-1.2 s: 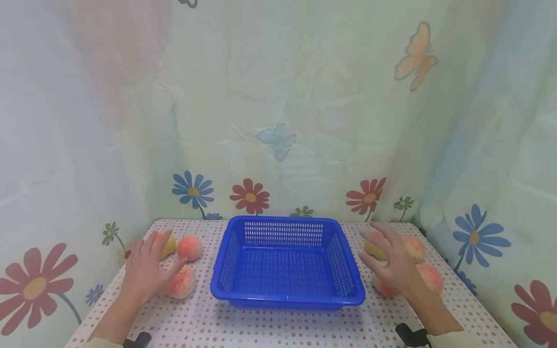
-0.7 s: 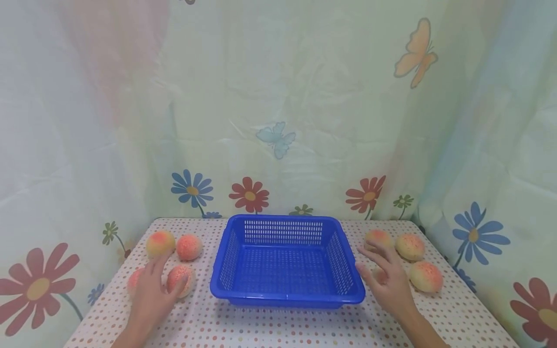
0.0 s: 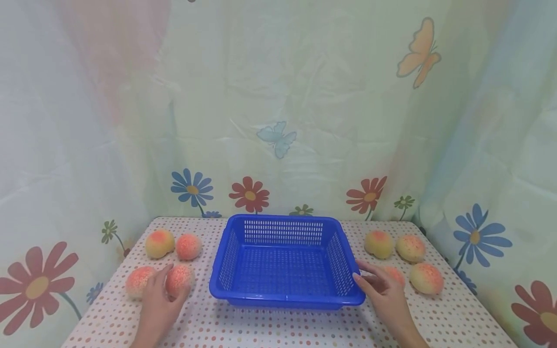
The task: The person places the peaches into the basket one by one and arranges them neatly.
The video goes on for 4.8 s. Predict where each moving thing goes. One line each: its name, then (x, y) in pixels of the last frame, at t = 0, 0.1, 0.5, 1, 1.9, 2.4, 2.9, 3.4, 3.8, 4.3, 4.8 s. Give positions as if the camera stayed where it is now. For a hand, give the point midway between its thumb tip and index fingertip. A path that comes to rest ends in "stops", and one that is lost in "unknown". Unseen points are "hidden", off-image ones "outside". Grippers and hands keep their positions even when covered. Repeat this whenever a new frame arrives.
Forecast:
pink speckled peach: (180, 280) (180, 280) (182, 280) (181, 279) (180, 279) (182, 275) (188, 266) (206, 255) (222, 246) (241, 240) (260, 234)
left hand: (194, 274) (194, 275) (195, 274) (195, 272) (193, 273) (197, 268) (203, 259) (220, 248) (235, 240) (254, 235) (273, 228)

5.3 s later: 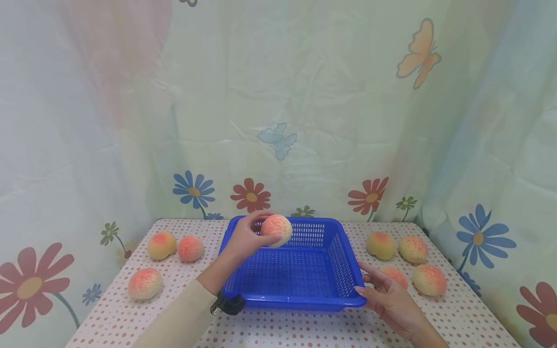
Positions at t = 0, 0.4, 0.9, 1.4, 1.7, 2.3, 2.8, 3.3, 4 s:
pink speckled peach: (276, 231) (287, 229) (300, 227) (310, 235) (313, 239) (316, 245) (317, 248) stops
left hand: (289, 225) (301, 223) (313, 222) (324, 228) (326, 233) (330, 241) stops

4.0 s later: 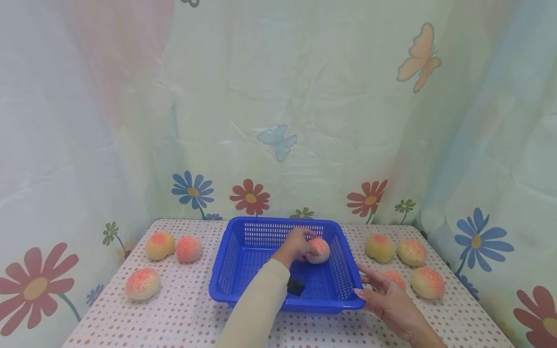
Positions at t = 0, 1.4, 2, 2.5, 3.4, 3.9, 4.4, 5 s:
left hand: (329, 245) (323, 233) (296, 246) (268, 254) (205, 261) (178, 258) (164, 258) (161, 267)

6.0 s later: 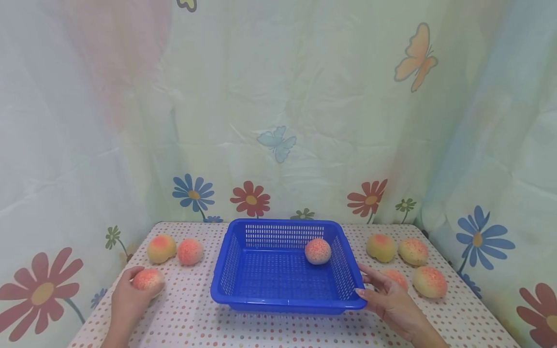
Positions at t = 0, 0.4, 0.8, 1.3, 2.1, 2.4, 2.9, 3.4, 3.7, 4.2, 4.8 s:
pink and cream peach: (148, 282) (152, 278) (161, 270) (177, 260) (208, 244) (217, 240) (237, 232) (253, 227) (261, 226) (275, 224) (280, 232)
left hand: (164, 276) (168, 272) (178, 264) (192, 254) (224, 239) (233, 234) (251, 226) (267, 223) (276, 222) (289, 220) (295, 228)

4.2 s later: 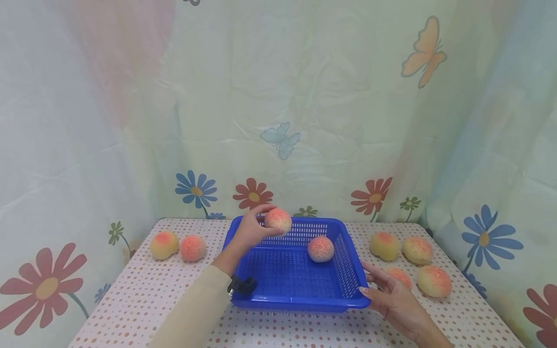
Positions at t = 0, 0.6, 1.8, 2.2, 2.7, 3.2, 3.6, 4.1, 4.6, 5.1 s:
pink and cream peach: (278, 222) (283, 230) (288, 246) stops
left hand: (292, 218) (298, 226) (302, 243) (300, 244) (301, 245) (296, 241) (291, 235) (286, 226) (269, 228) (250, 233)

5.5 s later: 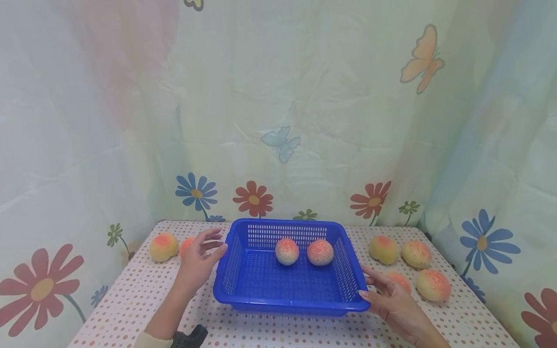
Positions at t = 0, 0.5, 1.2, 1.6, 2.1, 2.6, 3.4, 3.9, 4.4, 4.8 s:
left hand: (236, 237) (219, 243) (204, 244) (205, 243) (206, 242) (206, 243) (206, 245) (190, 240) (177, 240) (177, 240)

